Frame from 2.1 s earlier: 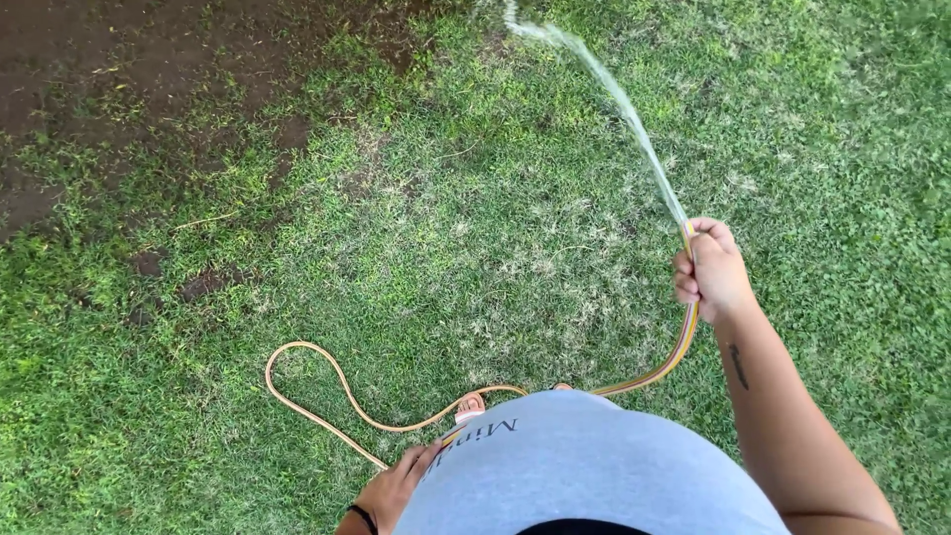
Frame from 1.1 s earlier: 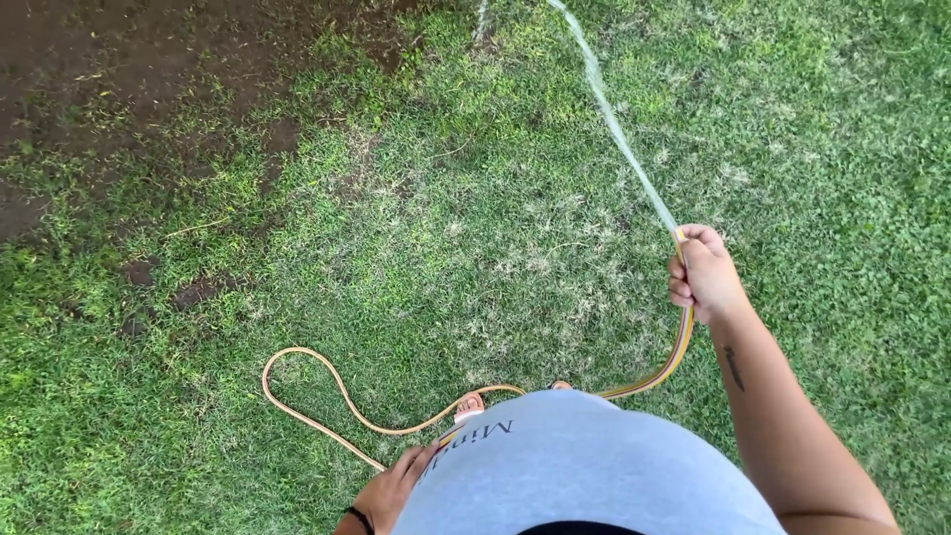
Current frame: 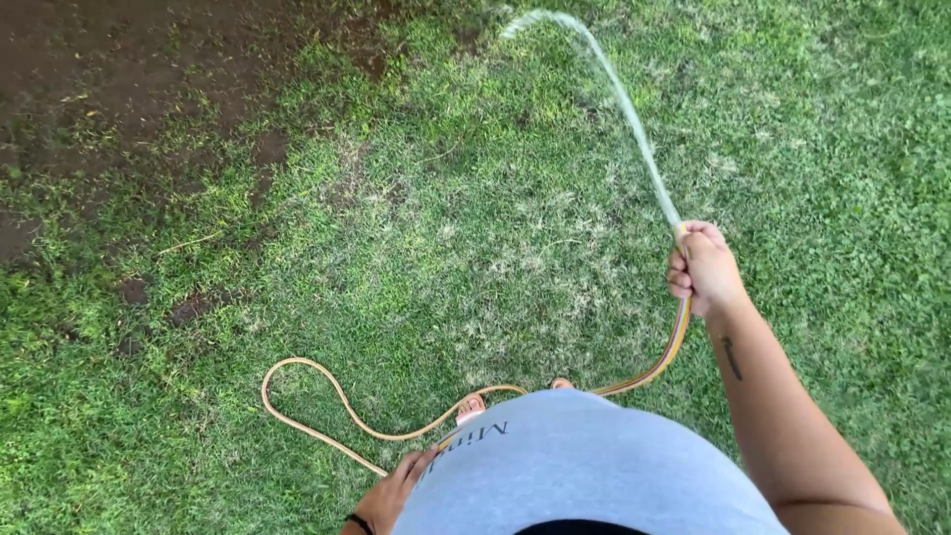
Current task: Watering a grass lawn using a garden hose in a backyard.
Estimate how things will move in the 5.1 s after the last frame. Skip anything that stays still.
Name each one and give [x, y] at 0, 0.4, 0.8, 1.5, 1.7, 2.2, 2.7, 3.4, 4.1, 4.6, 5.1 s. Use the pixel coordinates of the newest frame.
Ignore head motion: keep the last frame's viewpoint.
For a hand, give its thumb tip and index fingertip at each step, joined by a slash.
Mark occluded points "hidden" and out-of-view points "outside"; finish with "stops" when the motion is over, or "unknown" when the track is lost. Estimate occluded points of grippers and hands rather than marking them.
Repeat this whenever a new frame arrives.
yellow striped garden hose: [669, 357] [672, 357] [662, 361] [608, 397] [603, 401] [634, 412] [687, 441] [694, 459] [630, 468] [610, 477] [611, 482]
left hand: [400, 502]/[434, 442] outside/[433, 440] outside/[421, 444] [370, 533]/[363, 459] outside/[364, 464] outside/[393, 484] outside/[434, 531] outside outside outside outside
right hand: [684, 245]/[677, 231] [683, 246]/[678, 234] [689, 247]/[681, 241] [640, 295]/[638, 280] [633, 293]/[625, 285] [650, 311]/[646, 300] [701, 336]/[694, 326] [693, 352]/[687, 343] [643, 354]/[630, 353] [615, 364]/[603, 358] [614, 367]/[604, 360]

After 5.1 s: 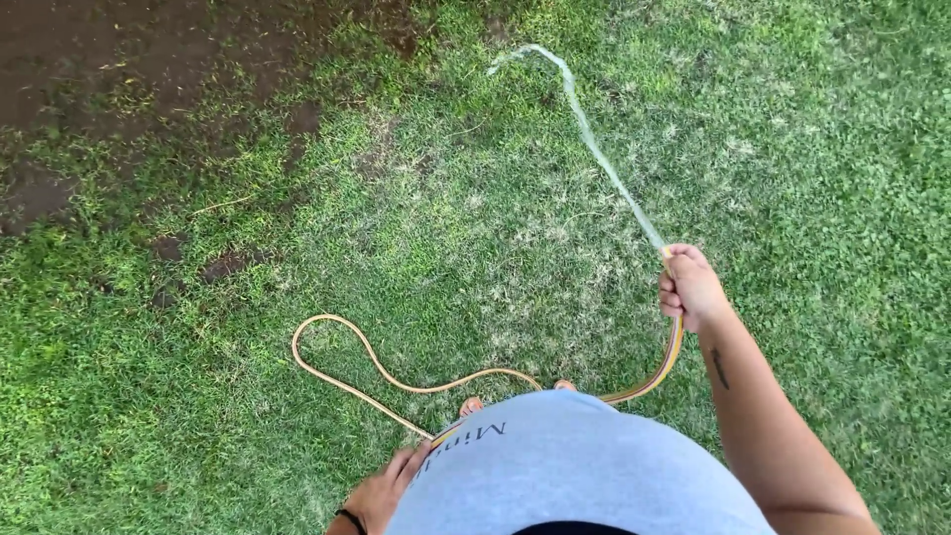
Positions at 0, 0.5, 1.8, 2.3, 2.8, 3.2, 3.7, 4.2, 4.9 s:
yellow striped garden hose: [666, 369] [665, 367] [667, 355] [667, 350] [671, 351] [671, 351] [677, 354] [688, 351] [695, 348]
left hand: [381, 495]/[427, 441] [389, 504]/[431, 445] [435, 531]/[436, 445] [406, 506]/[438, 446] [410, 502]/[439, 444] [400, 501]/[439, 445] outside/[440, 442] [456, 524]/[449, 437] [475, 511]/[457, 430]
right hand: [671, 263]/[662, 257] [660, 257]/[650, 253] [662, 247]/[651, 241] [673, 238]/[663, 228] [679, 238]/[669, 227] [683, 236]/[675, 226] [686, 238]/[675, 237] [703, 244]/[696, 236] [726, 250]/[717, 240]

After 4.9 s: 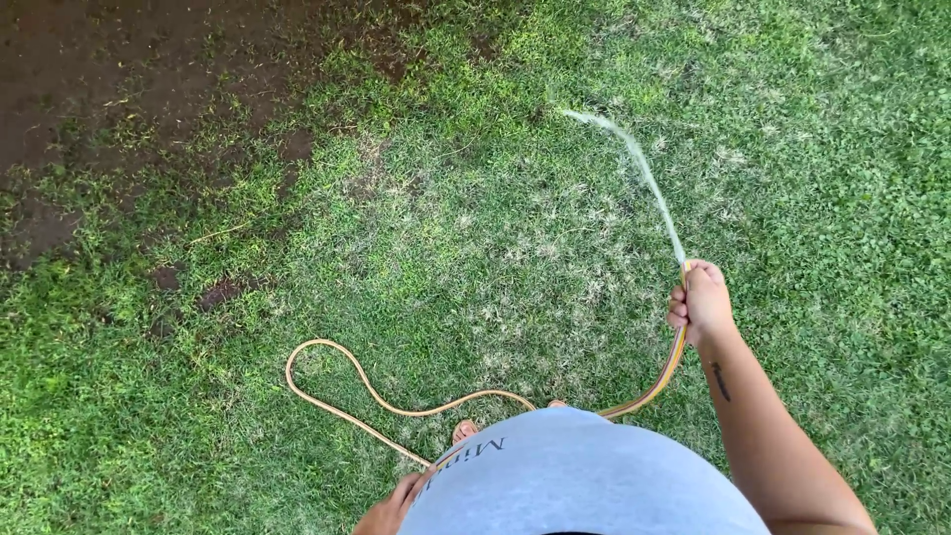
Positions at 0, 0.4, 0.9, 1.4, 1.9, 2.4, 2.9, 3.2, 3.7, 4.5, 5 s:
yellow striped garden hose: [664, 379] [664, 346] [673, 331] [687, 339] [699, 382] [639, 527] outside outside outside outside outside
left hand: outside/[433, 464] outside/[433, 458] [453, 530]/[438, 452] [478, 522]/[459, 461] outside/[468, 523] outside outside outside outside outside outside
right hand: [693, 278]/[683, 268] [728, 235]/[727, 218] [758, 200]/[763, 179] [741, 223]/[737, 210] [726, 281]/[721, 271] [677, 424]/[670, 417] outside/[647, 531] outside outside outside outside

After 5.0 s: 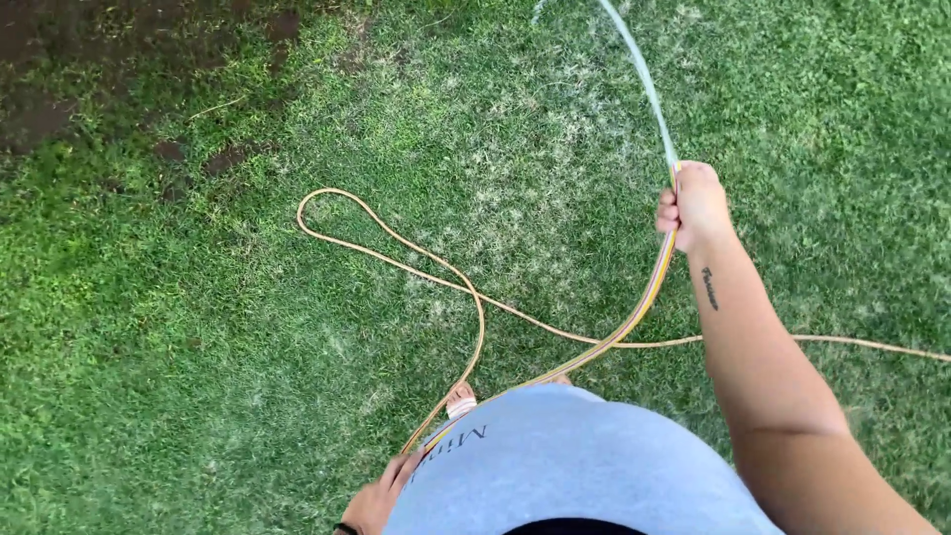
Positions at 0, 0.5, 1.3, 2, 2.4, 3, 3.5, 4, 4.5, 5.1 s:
yellow striped garden hose: [636, 317] [618, 359] [616, 361] [602, 355] [569, 335] [585, 339] [630, 364] [609, 367] [543, 347] [596, 353]
left hand: [383, 488]/[421, 448] [373, 505]/[400, 447] [396, 527]/[400, 445] outside/[403, 463] outside/[404, 475] outside/[405, 470] outside/[407, 459] outside/[400, 457] outside/[366, 471] outside/[385, 449]
right hand: [683, 174]/[665, 168] [640, 248]/[630, 241] [635, 242]/[621, 239] [573, 252]/[563, 247] [509, 236]/[498, 234] [545, 236]/[535, 231] [643, 273]/[638, 266] [580, 263]/[570, 264] [489, 245]/[477, 249] [593, 252]/[588, 257]

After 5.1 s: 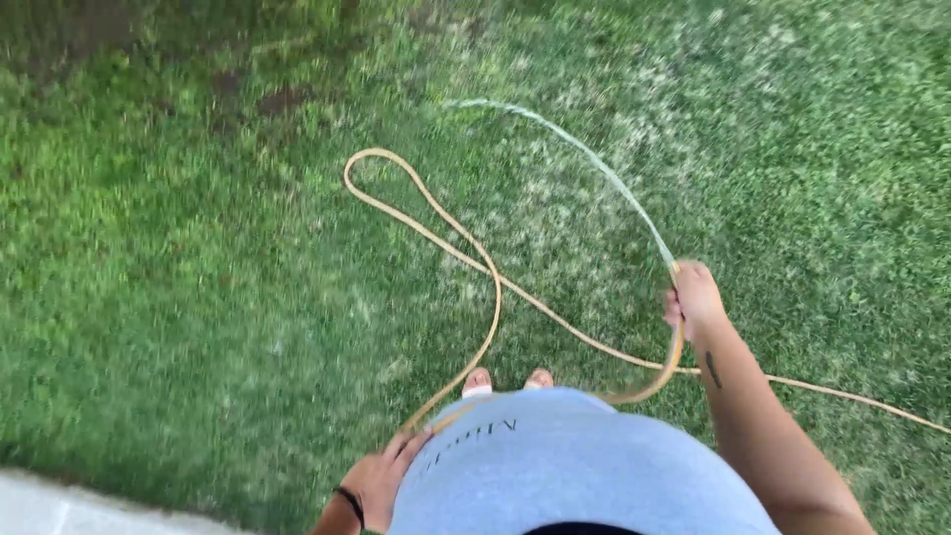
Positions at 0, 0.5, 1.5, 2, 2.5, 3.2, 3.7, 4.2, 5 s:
yellow striped garden hose: [667, 373] [697, 388] [613, 371] [604, 373] [599, 383] [596, 377] [594, 373] [596, 368] [601, 357]
left hand: [404, 509]/[428, 423] [432, 498]/[447, 424] [346, 428]/[345, 402] unknown
right hand: [677, 269]/[672, 274] [714, 299]/[708, 296] [650, 295]/[650, 287] [635, 296]/[633, 289] [630, 298]/[628, 291] [632, 292]/[635, 284] [629, 288]/[630, 279] [638, 281]/[642, 271] [641, 258]/[637, 249]

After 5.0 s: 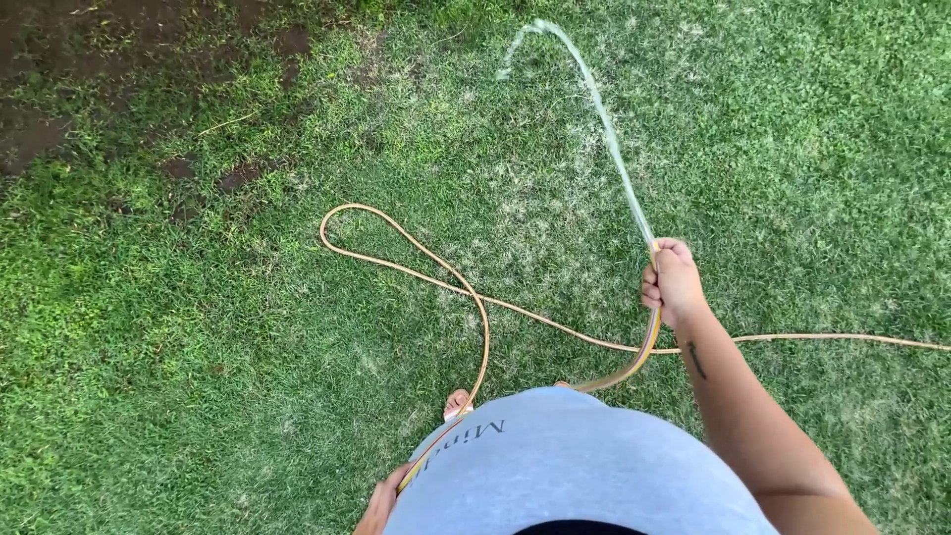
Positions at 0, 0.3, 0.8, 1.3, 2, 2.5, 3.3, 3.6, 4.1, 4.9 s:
yellow striped garden hose: [642, 360] [644, 352] [649, 359] [652, 355] [647, 361] [635, 347] [610, 330] [605, 327] [606, 325] [615, 329]
left hand: [411, 469]/[425, 468] [408, 471]/[423, 468] [424, 485]/[418, 456] [413, 472]/[418, 464] [411, 468]/[425, 475] [410, 476]/[416, 470] [427, 525]/[412, 483] [413, 522]/[410, 489] [408, 515]/[410, 488] [407, 505]/[417, 490]
right hand: [658, 257]/[652, 250] [665, 248]/[658, 240] [664, 258]/[657, 251] [678, 257]/[674, 245] [662, 258]/[654, 254] [639, 249]/[633, 239] [596, 229]/[586, 221] [588, 226]/[577, 220] [587, 223]/[576, 216] [601, 228]/[591, 221]

